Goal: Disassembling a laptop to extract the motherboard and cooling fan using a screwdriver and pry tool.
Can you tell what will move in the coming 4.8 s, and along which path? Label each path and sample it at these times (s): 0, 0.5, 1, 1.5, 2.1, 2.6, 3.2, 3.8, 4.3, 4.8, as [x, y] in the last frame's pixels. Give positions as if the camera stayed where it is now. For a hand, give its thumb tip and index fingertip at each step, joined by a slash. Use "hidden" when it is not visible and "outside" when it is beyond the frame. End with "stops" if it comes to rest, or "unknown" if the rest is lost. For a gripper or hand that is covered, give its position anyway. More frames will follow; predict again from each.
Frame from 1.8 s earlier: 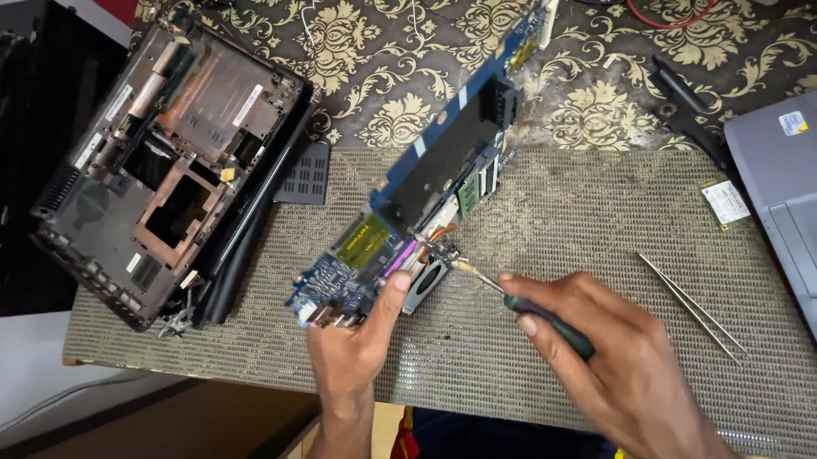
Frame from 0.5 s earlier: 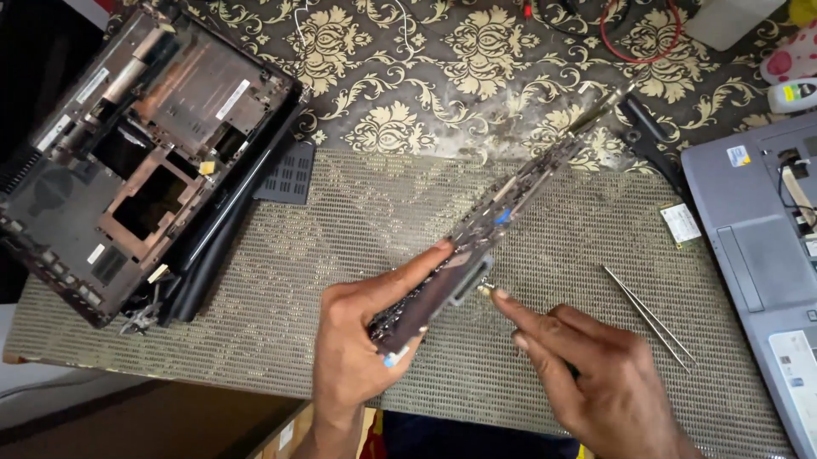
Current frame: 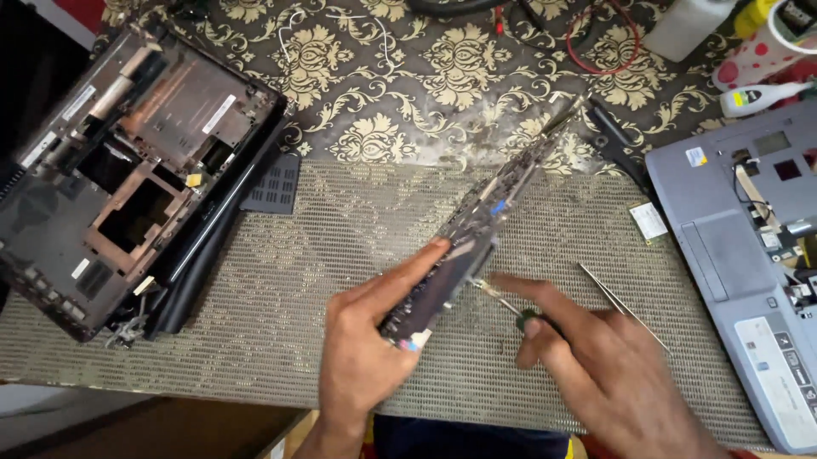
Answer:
blue laptop motherboard with cooling fan: [483, 219] [451, 207] [448, 201] [430, 196] [413, 188] [405, 189] [413, 211] [442, 240] stops
green-handled screwdriver: [529, 320] [509, 311] [515, 293] [504, 282] [497, 282] [504, 276] [514, 272] [471, 184] [452, 194] [473, 187]
left hand: [436, 298]/[435, 239] [411, 287]/[410, 226] [408, 273]/[402, 223] [400, 272]/[396, 222] [395, 275]/[395, 266] [392, 275]/[394, 281] [400, 262]/[395, 262] [419, 258]/[407, 248] [418, 253]/[413, 243] [415, 253]/[387, 252]
right hand: [534, 326]/[500, 275] [503, 318]/[478, 281] [521, 301]/[532, 308] [491, 292]/[499, 259] [480, 291]/[501, 268] [477, 300]/[508, 250] [568, 312]/[538, 279] [491, 171]/[466, 131] [478, 188]/[454, 159] [436, 220]/[442, 182]

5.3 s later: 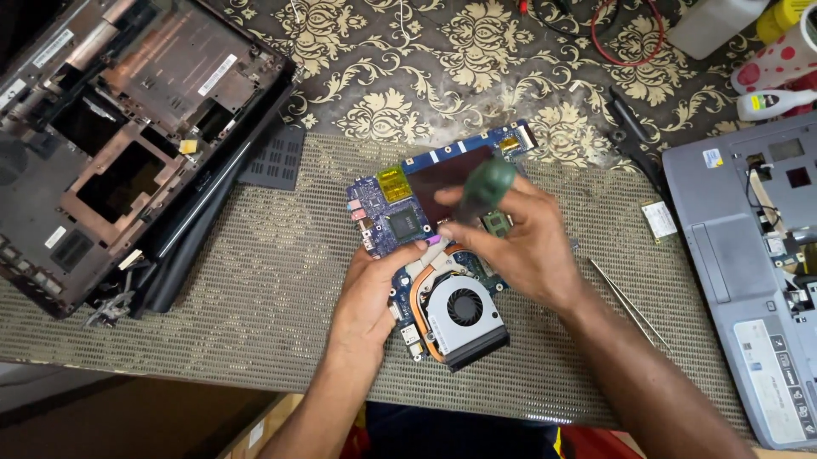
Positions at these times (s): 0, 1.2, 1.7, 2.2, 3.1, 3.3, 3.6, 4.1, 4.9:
blue laptop motherboard with cooling fan: [451, 233] [452, 236] [451, 237] [451, 233] [449, 234] [449, 234] [450, 233] [451, 231] [435, 206]
green-handled screwdriver: [479, 195] [467, 214] [494, 189] [505, 220] [498, 198] [483, 213] [547, 160] [461, 225] [483, 293]
left hand: [428, 249]/[372, 248] [420, 254]/[413, 236] [423, 255]/[415, 237] [419, 264]/[413, 246] [425, 252]/[418, 234] [424, 254]/[417, 236] [407, 244]/[410, 237] [384, 220]/[410, 234] [376, 211]/[371, 225]
right hand: [447, 230]/[446, 201] [453, 240]/[442, 219] [466, 227]/[458, 200] [447, 232]/[447, 207] [459, 230]/[453, 205] [456, 234]/[454, 217] [506, 215]/[500, 190] [474, 255]/[468, 225] [449, 365]/[478, 258]

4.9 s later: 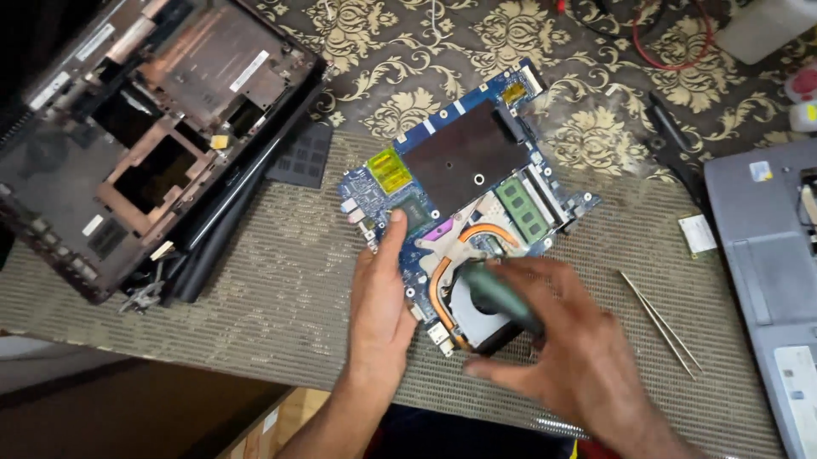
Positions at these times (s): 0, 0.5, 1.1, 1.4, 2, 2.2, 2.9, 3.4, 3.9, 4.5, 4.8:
blue laptop motherboard with cooling fan: [460, 210] [461, 211] [465, 181] [471, 164] [492, 168] [495, 173] [475, 140] [468, 141] [470, 144] [468, 139] [465, 139]
green-handled screwdriver: [504, 301] [505, 325] [697, 337] [622, 316] [558, 310] [553, 304] [567, 236] [561, 234] stops
left hand: [400, 214]/[392, 226] [411, 224]/[358, 253] [439, 248]/[413, 205] [430, 235]/[418, 210] [446, 255]/[441, 243] [448, 251]/[448, 238] [447, 204]/[426, 223] [440, 204]/[411, 204] [443, 205]/[429, 215] [444, 201]/[433, 208] [441, 199]/[432, 203]
right hand: [467, 372]/[501, 266] [470, 360]/[492, 282] [676, 340]/[694, 303] [667, 358]/[624, 340] [567, 333]/[546, 283] [563, 328]/[540, 279] [576, 248]/[588, 278] [551, 255]/[566, 208] [540, 248]/[575, 230] [537, 242]/[569, 220] [551, 232]/[588, 215]

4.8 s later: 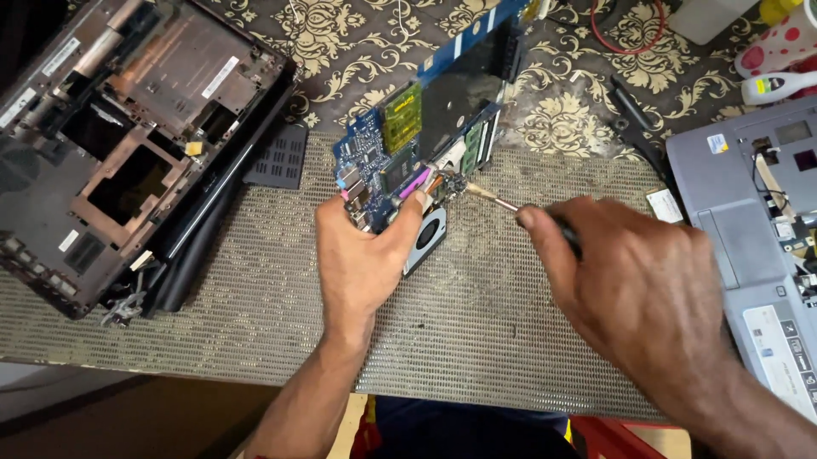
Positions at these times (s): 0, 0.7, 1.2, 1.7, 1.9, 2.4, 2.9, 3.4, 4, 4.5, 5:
blue laptop motherboard with cooling fan: [435, 138] [437, 142] [433, 139] [437, 139] [435, 139] [429, 137] [433, 137] [433, 135] [463, 200] [463, 217] [461, 218]
green-handled screwdriver: [534, 217] [530, 224] [529, 217] [529, 214] [530, 215] [530, 210] [530, 208] [530, 208] [540, 218] [517, 161] [486, 156]
left hand: [416, 198]/[409, 202] [419, 199]/[412, 193] [415, 199]/[407, 199] [416, 203]/[401, 201] [416, 200]/[408, 198] [413, 196]/[404, 199] [414, 200]/[391, 219] [418, 201]/[393, 225] [436, 223]/[410, 196] [438, 221]/[378, 208] [434, 219]/[368, 212]
right hand: [522, 221]/[557, 203] [503, 227]/[542, 212] [506, 228]/[547, 172] [520, 218]/[576, 222] [510, 222]/[543, 211] [510, 233]/[554, 184] [513, 225]/[550, 205] [503, 230]/[539, 184] [533, 271]/[571, 156] [553, 144]/[542, 88] [455, 196]/[458, 172]

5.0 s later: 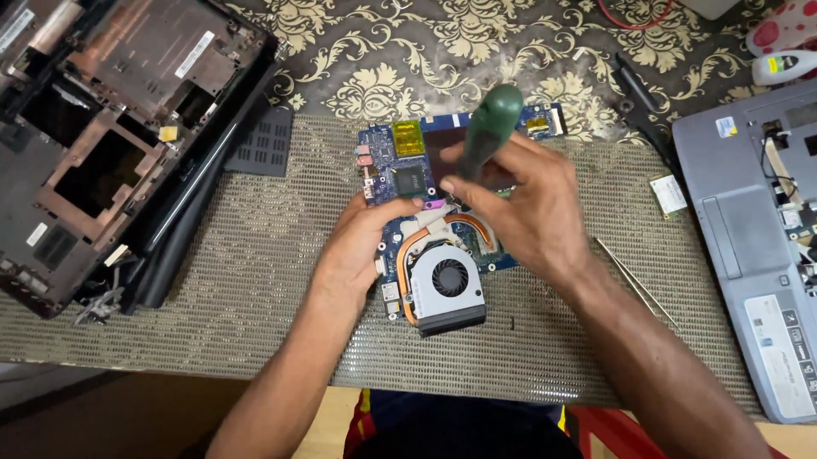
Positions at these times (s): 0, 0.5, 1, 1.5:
green-handled screwdriver: [480, 140] [488, 153] [485, 165] [448, 204]
left hand: [425, 208]/[356, 200] [423, 209]/[361, 202] [403, 180]/[372, 183] [407, 181]/[373, 189]
right hand: [446, 183]/[450, 157] [465, 187]/[461, 158] [482, 212]/[484, 197] [467, 227]/[472, 191]

